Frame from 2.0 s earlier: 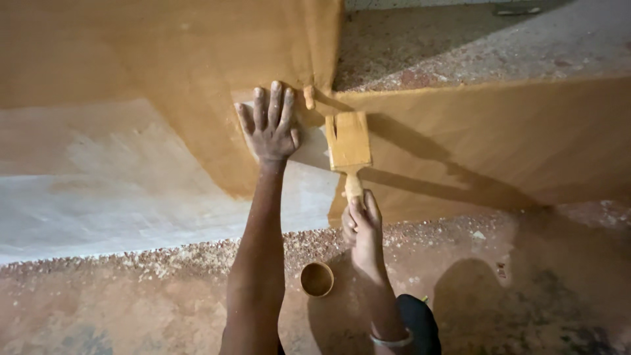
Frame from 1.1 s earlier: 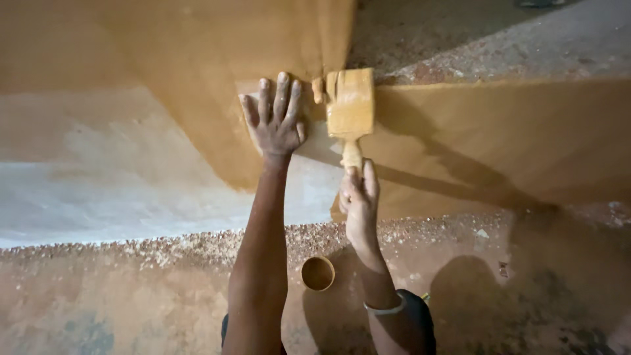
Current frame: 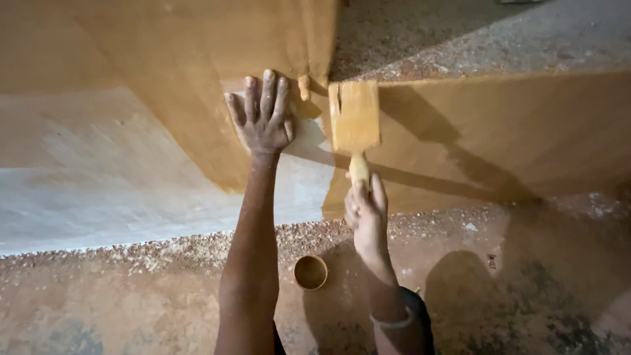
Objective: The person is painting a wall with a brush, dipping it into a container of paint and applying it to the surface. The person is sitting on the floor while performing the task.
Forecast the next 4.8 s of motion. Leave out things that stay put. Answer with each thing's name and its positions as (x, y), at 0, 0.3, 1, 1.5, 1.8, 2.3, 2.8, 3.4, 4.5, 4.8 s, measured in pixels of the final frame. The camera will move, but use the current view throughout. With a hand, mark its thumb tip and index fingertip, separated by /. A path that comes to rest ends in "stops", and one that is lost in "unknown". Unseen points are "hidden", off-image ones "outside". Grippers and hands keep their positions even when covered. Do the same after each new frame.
wide paint brush with wooden handle: (357, 146) (357, 160) (341, 169) (338, 171) (326, 177) (326, 181) (334, 174) (326, 151) (324, 180) (324, 178)
right hand: (358, 186)/(349, 180) (360, 184)/(351, 178) (346, 190)/(340, 188) (338, 196)/(334, 191) (329, 201)/(325, 193) (330, 200)/(324, 195) (335, 198)/(331, 192) (328, 193)/(322, 190) (328, 198)/(325, 188) (326, 197)/(326, 185)

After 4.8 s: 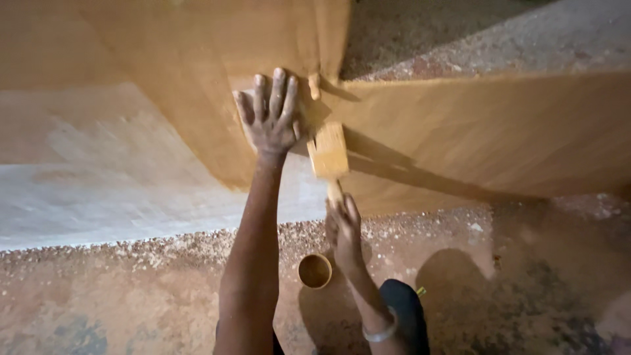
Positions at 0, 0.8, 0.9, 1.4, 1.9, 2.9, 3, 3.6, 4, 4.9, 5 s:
wide paint brush with wooden handle: (331, 175) (340, 153) (339, 183) (343, 134) (334, 194) (352, 139) (352, 143) (357, 129) (333, 199) (359, 134) (350, 131)
right hand: (333, 194)/(333, 181) (341, 181)/(339, 182) (341, 209)/(339, 208) (354, 168)/(341, 173) (339, 211)/(333, 215) (357, 186)/(348, 184) (355, 186)/(346, 184) (358, 179)/(351, 180) (339, 213)/(332, 217) (360, 183)/(352, 181) (355, 177)/(350, 177)

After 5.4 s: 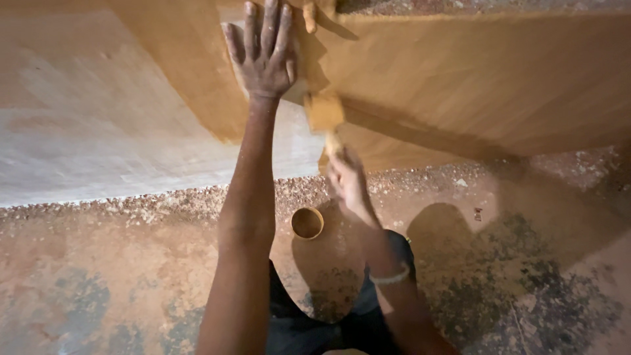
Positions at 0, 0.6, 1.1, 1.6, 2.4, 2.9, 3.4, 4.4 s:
wide paint brush with wooden handle: (328, 127) (329, 127) (325, 152) (331, 125) (330, 148) (328, 133) (319, 214) (304, 222)
left hand: (284, 44)/(284, 8) (287, 47)/(285, 12) (285, 46)/(285, 10) (284, 49)/(286, 11) (286, 50)/(285, 15) (282, 51)/(281, 20) (288, 126)/(281, 120) (296, 235)/(282, 222)
right hand: (334, 156)/(327, 155) (335, 153)/(330, 155) (324, 163)/(321, 167) (335, 155)/(328, 157) (333, 160)/(328, 162) (331, 155)/(328, 156) (334, 224)/(336, 222) (311, 221)/(315, 220)

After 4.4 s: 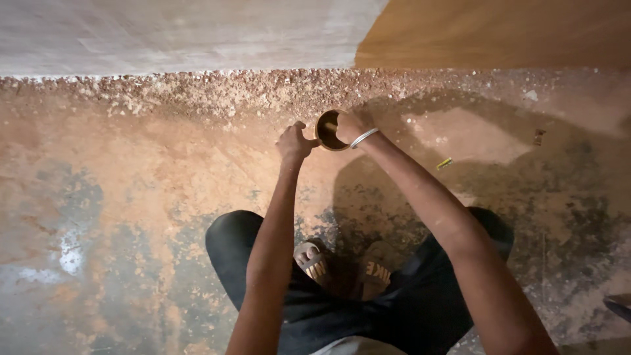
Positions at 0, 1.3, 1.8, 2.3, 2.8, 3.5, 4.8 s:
wide paint brush with wooden handle: (332, 128) (356, 152) (358, 137) (358, 138) (369, 141) (357, 132) (362, 148)
right hand: (342, 128)/(345, 127) (381, 175)/(366, 154) (382, 156)/(373, 143) (381, 140)/(376, 141) (394, 144)/(390, 146) (380, 140)/(377, 135) (383, 165)/(374, 150)

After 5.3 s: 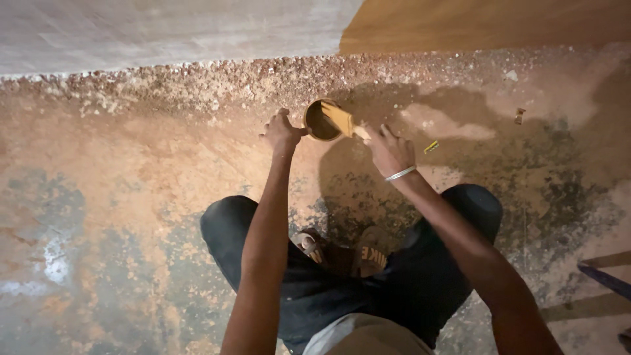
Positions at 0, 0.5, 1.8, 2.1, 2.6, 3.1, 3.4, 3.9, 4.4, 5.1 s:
wide paint brush with wooden handle: (348, 125) (346, 129) (379, 34) outside (391, 23) outside (384, 28) outside outside outside
left hand: (309, 133)/(286, 113) (309, 132)/(286, 102) outside outside outside outside outside outside outside outside
right hand: (371, 144)/(368, 128) (383, 154)/(368, 134) (383, 51)/(376, 48) outside (389, 44)/(385, 41) outside (383, 44)/(376, 46) outside outside (430, 2)/(410, 5)

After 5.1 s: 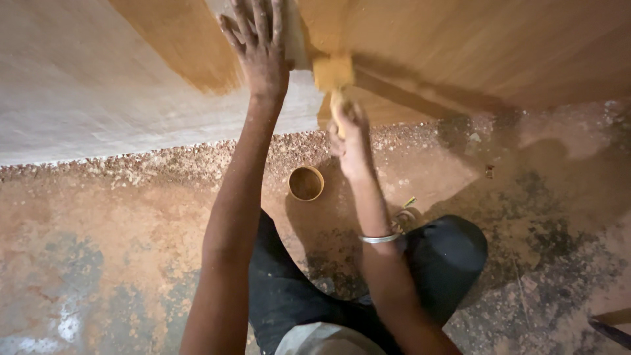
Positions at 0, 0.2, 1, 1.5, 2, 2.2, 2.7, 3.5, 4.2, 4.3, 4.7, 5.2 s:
wide paint brush with wooden handle: (336, 87) (355, 41) (351, 82) (344, 88) (332, 129) (340, 100) (333, 133) (329, 127) (337, 115) (350, 97) (338, 134) (338, 102)
left hand: (285, 57)/outside (269, 51)/(279, 2) (297, 78)/(290, 32) (298, 80)/(290, 34) (298, 79)/(292, 32) (297, 79)/(291, 34) (296, 79)/(292, 34) (293, 77)/(294, 32) (293, 78)/(292, 34) (293, 76)/(292, 33) (283, 71)/(293, 30) (293, 79)/(291, 34)
right hand: (338, 108)/(331, 108) (359, 87)/(351, 78) (353, 117)/(348, 102) (349, 119)/(343, 112) (333, 138)/(332, 141) (345, 126)/(340, 121) (334, 138)/(332, 138) (330, 133)/(328, 142) (341, 135)/(338, 132) (351, 128)/(348, 117) (339, 140)/(336, 142) (342, 130)/(339, 124)

